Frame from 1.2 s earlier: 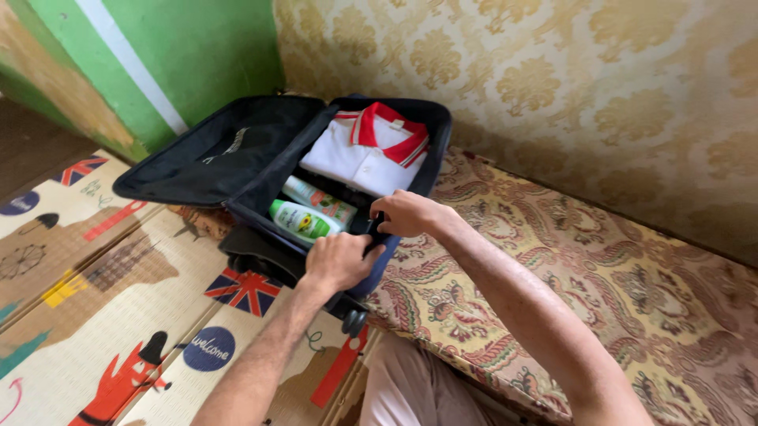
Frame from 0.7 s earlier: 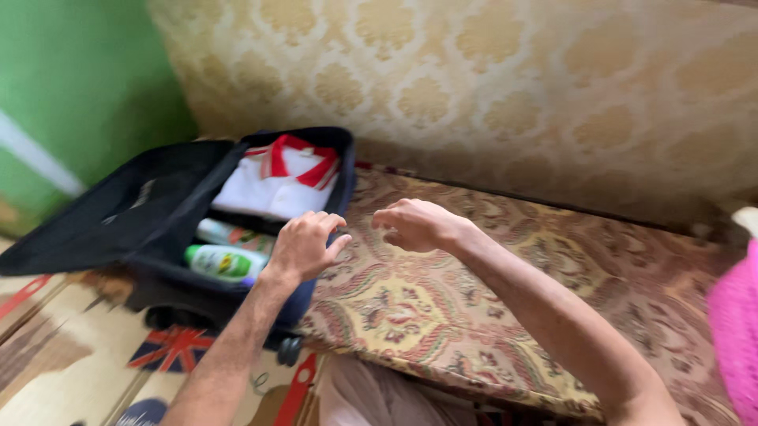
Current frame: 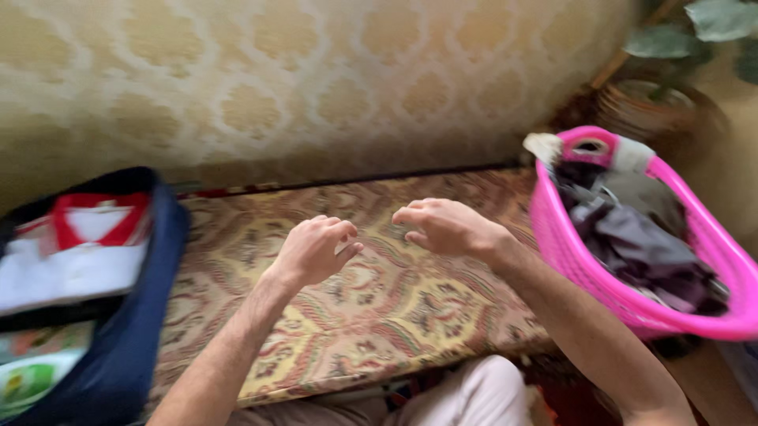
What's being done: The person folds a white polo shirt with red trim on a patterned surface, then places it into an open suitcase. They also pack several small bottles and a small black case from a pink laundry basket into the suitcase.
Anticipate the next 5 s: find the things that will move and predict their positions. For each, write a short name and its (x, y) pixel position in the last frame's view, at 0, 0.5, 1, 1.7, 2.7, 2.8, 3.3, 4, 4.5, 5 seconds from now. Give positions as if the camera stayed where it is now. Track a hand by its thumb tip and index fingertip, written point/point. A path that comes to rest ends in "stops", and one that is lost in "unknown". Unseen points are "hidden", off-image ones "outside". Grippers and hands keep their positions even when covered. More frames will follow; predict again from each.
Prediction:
gray shirt with white trim: (640, 251) (640, 251) (640, 251) (617, 218) (656, 163) (654, 161) (602, 139) (508, 121) (411, 125) (331, 138)
left hand: (361, 246)/(351, 237) (490, 262)/(480, 251) (581, 258)/(580, 233) (584, 235)/(591, 196) (627, 191)/(618, 105) (633, 195)/(614, 97) (555, 126)/(567, 63) (465, 76)/(476, 21) (358, 63)/(360, 20) (285, 88)/(267, 73)
right hand: (410, 241)/(397, 222) (540, 238)/(535, 216) (603, 260)/(608, 205) (630, 235)/(619, 213) (683, 116)/(680, 87) (673, 106)/(674, 81) (613, 81)/(626, 43) (500, 154)/(558, 60) (453, 154)/(453, 145) (396, 87)/(390, 78)

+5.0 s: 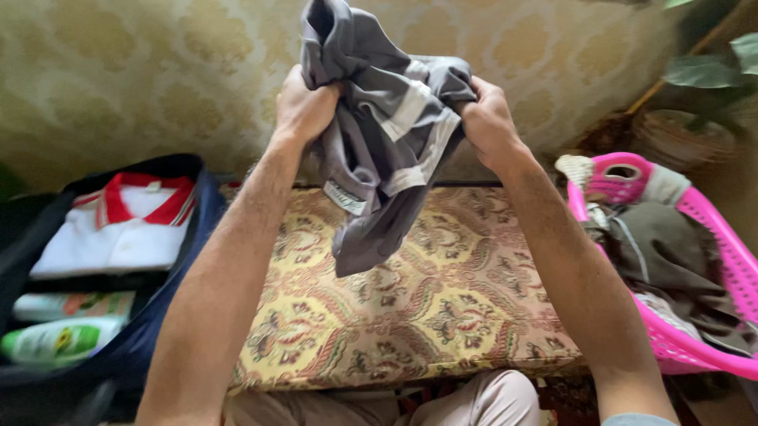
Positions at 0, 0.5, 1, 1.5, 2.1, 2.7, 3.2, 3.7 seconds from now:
gray shirt with white trim: (379, 136) (340, 242) (348, 232) (338, 222) (285, 217) (279, 250) (275, 274) (274, 266)
left hand: (340, 86)/(325, 71) (315, 178)/(312, 180) (315, 226)/(275, 185) (227, 150)/(227, 149) (174, 109)/(186, 110) (252, 154)/(256, 165) (267, 185)/(282, 193) (228, 195)/(238, 196)
right hand: (444, 96)/(439, 88) (355, 262)/(345, 209) (396, 185)/(384, 179) (407, 191)/(400, 170) (398, 42)/(402, 39) (327, 149)/(318, 135) (273, 227)/(276, 210) (295, 229)/(289, 227)

